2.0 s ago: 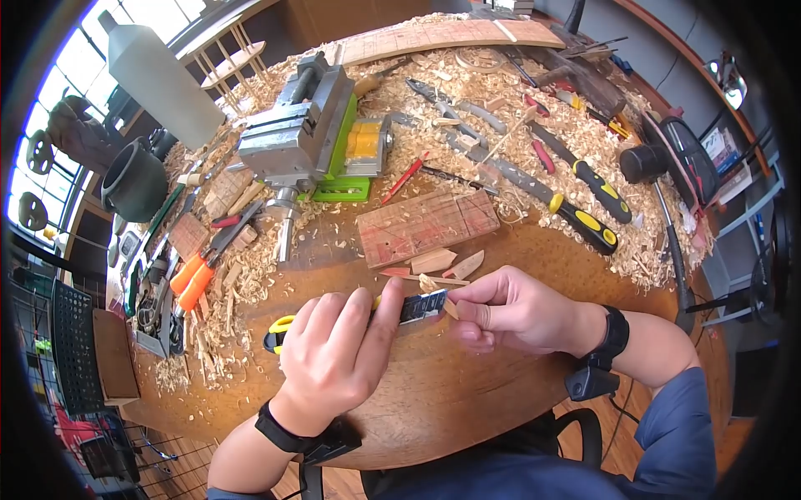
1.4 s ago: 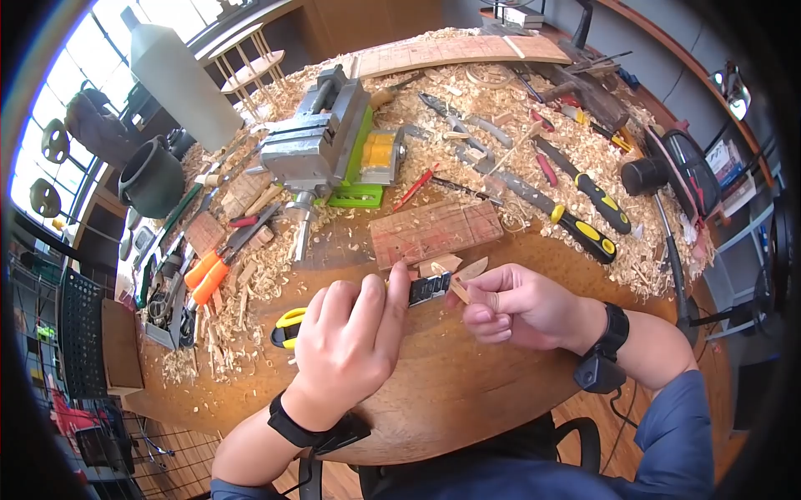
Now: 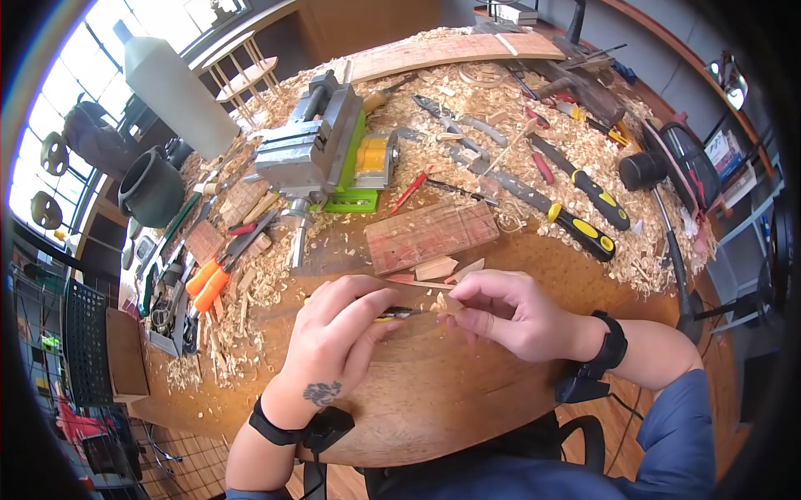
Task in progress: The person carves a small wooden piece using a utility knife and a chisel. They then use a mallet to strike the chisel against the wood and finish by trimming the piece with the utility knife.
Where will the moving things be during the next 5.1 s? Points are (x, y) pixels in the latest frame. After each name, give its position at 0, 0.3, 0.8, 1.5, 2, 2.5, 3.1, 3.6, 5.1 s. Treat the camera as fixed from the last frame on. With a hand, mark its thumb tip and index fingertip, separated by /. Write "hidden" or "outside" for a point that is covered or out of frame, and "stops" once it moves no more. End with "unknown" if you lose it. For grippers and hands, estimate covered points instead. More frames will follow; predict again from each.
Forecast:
yellow and black utility knife: (363, 312) (373, 319) (380, 336) (377, 344) (376, 344) (373, 344) (371, 344) (372, 335) (354, 337)
small carved wood piece: (451, 306) (446, 314) (445, 331) (441, 335) (439, 336) (437, 335) (437, 334) (438, 323) (437, 340)
left hand: (396, 320)/(391, 294) (401, 331)/(393, 302) (408, 349)/(414, 314) (398, 359)/(401, 328) (399, 359)/(404, 328) (396, 358)/(400, 333) (395, 358)/(397, 337) (394, 346)/(390, 324) (392, 360)/(395, 336)
right hand: (457, 317)/(441, 310) (455, 327)/(439, 315) (460, 335)/(437, 325) (458, 339)/(432, 334) (461, 337)/(431, 335) (464, 336)/(431, 334) (466, 334)/(429, 332) (458, 333)/(435, 322) (459, 342)/(438, 333)

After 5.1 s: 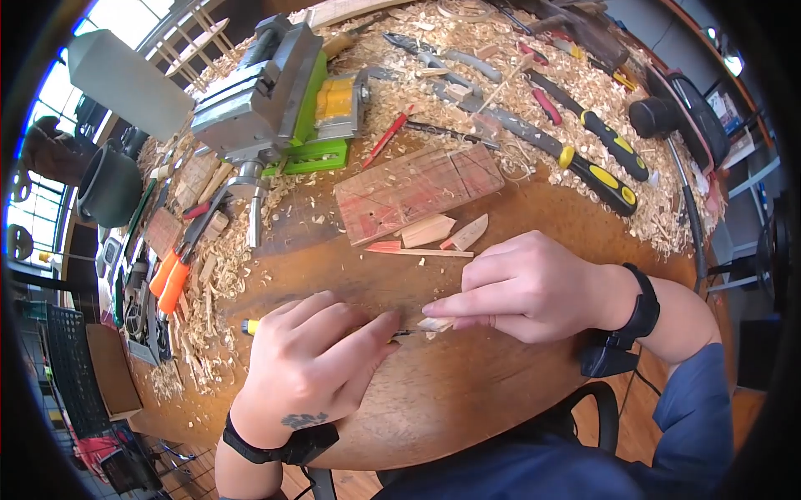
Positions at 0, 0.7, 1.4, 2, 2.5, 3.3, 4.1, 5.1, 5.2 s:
yellow and black utility knife: (332, 330) (346, 333) (345, 342) (343, 345) (352, 341) (355, 341) (352, 344) (356, 357) (357, 351)
small carved wood piece: (437, 324) (442, 328) (441, 328) (443, 321) (454, 333) stops
left hand: (383, 353)/(384, 325) (390, 351)/(401, 326) (395, 336)/(397, 337) (381, 359)/(400, 350) (391, 359)/(405, 334) (399, 350)/(412, 332) (395, 356)/(411, 336) (401, 360)/(416, 355) (396, 359)/(413, 350)
right hand: (465, 324)/(437, 315) (480, 311)/(442, 321) (473, 319)/(453, 319) (469, 321)/(455, 316) (463, 323)/(469, 313) (460, 324)/(464, 321) (457, 316)/(462, 322) (451, 322)/(464, 313) (451, 323)/(464, 313)

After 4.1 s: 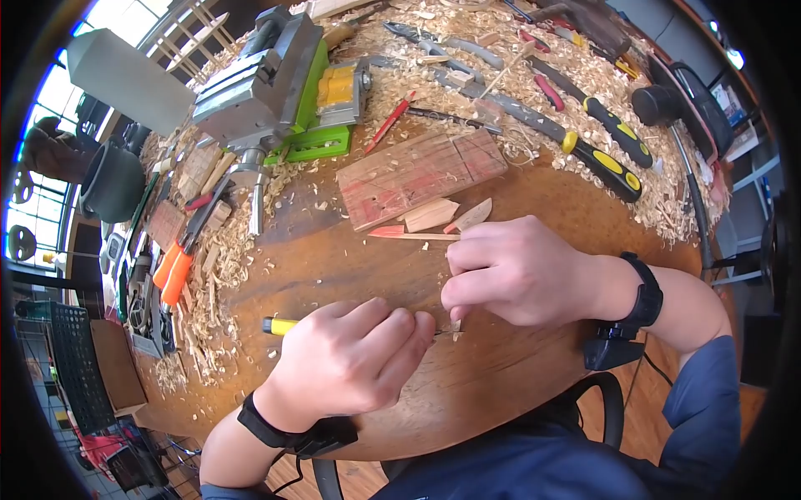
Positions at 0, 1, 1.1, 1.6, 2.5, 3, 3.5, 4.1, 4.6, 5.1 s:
yellow and black utility knife: (355, 330) (360, 343) (360, 337) (361, 311) (367, 312) (373, 321) (352, 320) (343, 322) (334, 317) (338, 306)
small carved wood piece: (456, 324) (457, 320) (456, 323) (465, 325) (468, 320) (474, 320) (469, 321) (461, 315) (452, 299) (456, 293)
left hand: (398, 342)/(414, 322) (405, 347)/(421, 341) (400, 345)/(417, 335) (398, 332)/(418, 316) (409, 329)/(425, 315) (421, 332)/(431, 324) (402, 339)/(401, 317) (398, 339)/(398, 315) (390, 325)/(391, 301) (387, 310)/(384, 287)
right hand: (461, 301)/(467, 307) (455, 307)/(469, 298) (455, 308)/(468, 298) (450, 313)/(473, 297) (452, 322)/(467, 301) (456, 317)/(466, 306) (465, 317)/(468, 305) (482, 319)/(480, 306) (478, 298)/(476, 288) (476, 300)/(478, 284)

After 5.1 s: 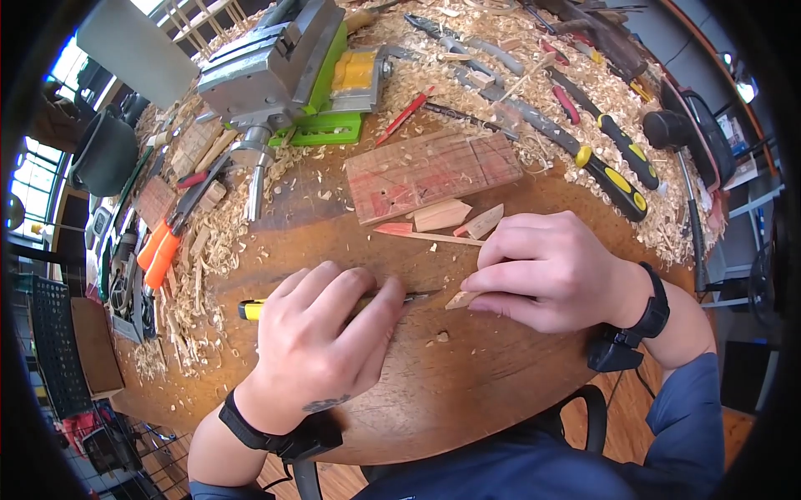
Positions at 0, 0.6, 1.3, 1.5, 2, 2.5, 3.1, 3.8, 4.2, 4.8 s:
yellow and black utility knife: (338, 304) (347, 310) (354, 311) (357, 311) (358, 315) (372, 316) (350, 321) (309, 294) (333, 302) (312, 292)
small carved wood piece: (462, 299) (461, 310) (459, 316) (458, 315) (459, 316) (460, 314) (459, 309) (492, 222) (451, 305) (456, 304)
left hand: (389, 312)/(390, 287) (404, 333)/(428, 296) (411, 338)/(430, 318) (409, 332)/(431, 314) (412, 332)/(428, 313) (420, 331)/(438, 320) (408, 335)/(423, 312) (334, 287)/(319, 266) (360, 294)/(357, 263) (367, 292)/(366, 247)
right hand: (482, 307)/(486, 290) (488, 291)/(470, 297) (489, 295)/(471, 299) (489, 295)/(471, 302) (485, 300)/(474, 302) (483, 304)/(474, 302) (483, 301)/(476, 295) (534, 235)/(525, 208) (475, 316)/(467, 306) (487, 289)/(463, 280)

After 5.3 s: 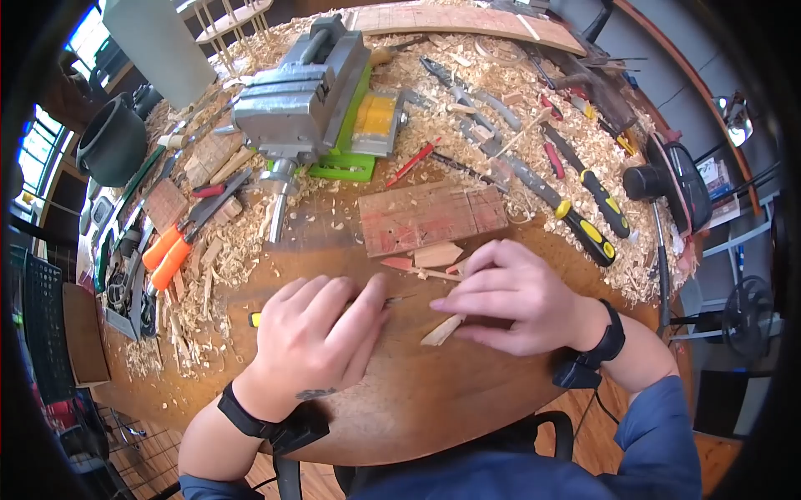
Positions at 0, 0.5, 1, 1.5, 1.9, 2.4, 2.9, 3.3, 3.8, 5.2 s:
yellow and black utility knife: (332, 310) (330, 311) (331, 317) (355, 327) (368, 336) (350, 316) (350, 314) (346, 312) (326, 303) (320, 287)
small carved wood piece: (443, 330) (452, 306) (487, 172) stops
wide pointed wood piece: (437, 255) (437, 255) (438, 256) (441, 265) (457, 257) (490, 322) (520, 235) (509, 246) (477, 282) (466, 298)
thin wooden stick with red tip: (423, 271) (423, 271) (423, 271) (423, 271) (423, 271) (425, 264) (423, 266) (428, 262) (404, 269) (406, 267)
left hand: (376, 313)/(382, 278) (366, 318)/(374, 281) (376, 326)/(380, 295) (404, 323)/(422, 297) (412, 341)/(434, 316) (396, 318)/(402, 290) (380, 315)/(404, 287) (378, 303)/(393, 280) (363, 298)/(373, 261) (345, 295)/(346, 267)
right hand: (467, 319)/(444, 304) (466, 306)/(451, 274) (475, 270)/(472, 257) (463, 275)/(463, 255) (473, 263)/(471, 240) (492, 325)/(490, 314) (509, 245)/(518, 231) (500, 263)/(508, 248) (476, 286)/(462, 268) (469, 317)/(456, 280)

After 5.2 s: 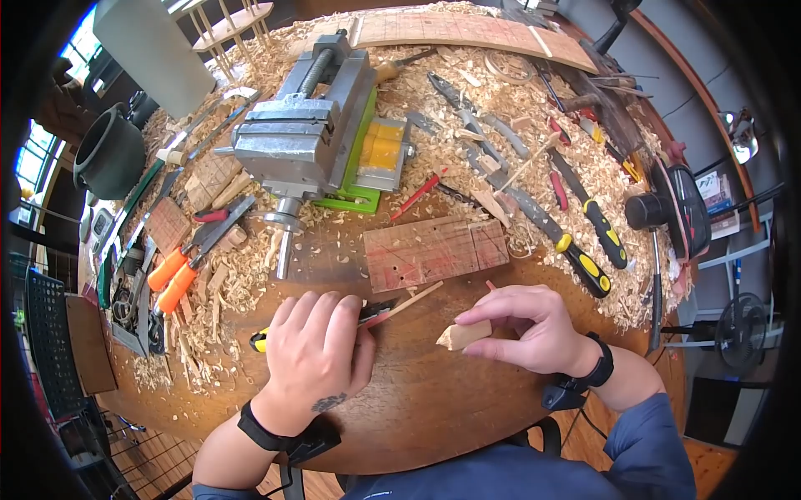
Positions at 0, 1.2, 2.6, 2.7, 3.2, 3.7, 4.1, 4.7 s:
yellow and black utility knife: (328, 324) (334, 325) (399, 338) (398, 336) (393, 336) (396, 338) (398, 341) (391, 350)
wide pointed wood piece: (464, 335) (466, 340) (470, 355) stops
left hand: (351, 329)/(352, 307) (354, 335)/(363, 304) (425, 352)/(434, 335) (427, 349)/(434, 333) (424, 352)/(431, 332) (427, 354)/(437, 334) (429, 356)/(438, 338) (430, 368)/(435, 352)
right hand: (467, 354)/(456, 321) (470, 334)/(457, 324) (481, 347)/(478, 344) (480, 347)/(478, 343) (477, 343)/(469, 343) (479, 334)/(469, 344) (475, 344)/(468, 345) (477, 343)/(470, 346)

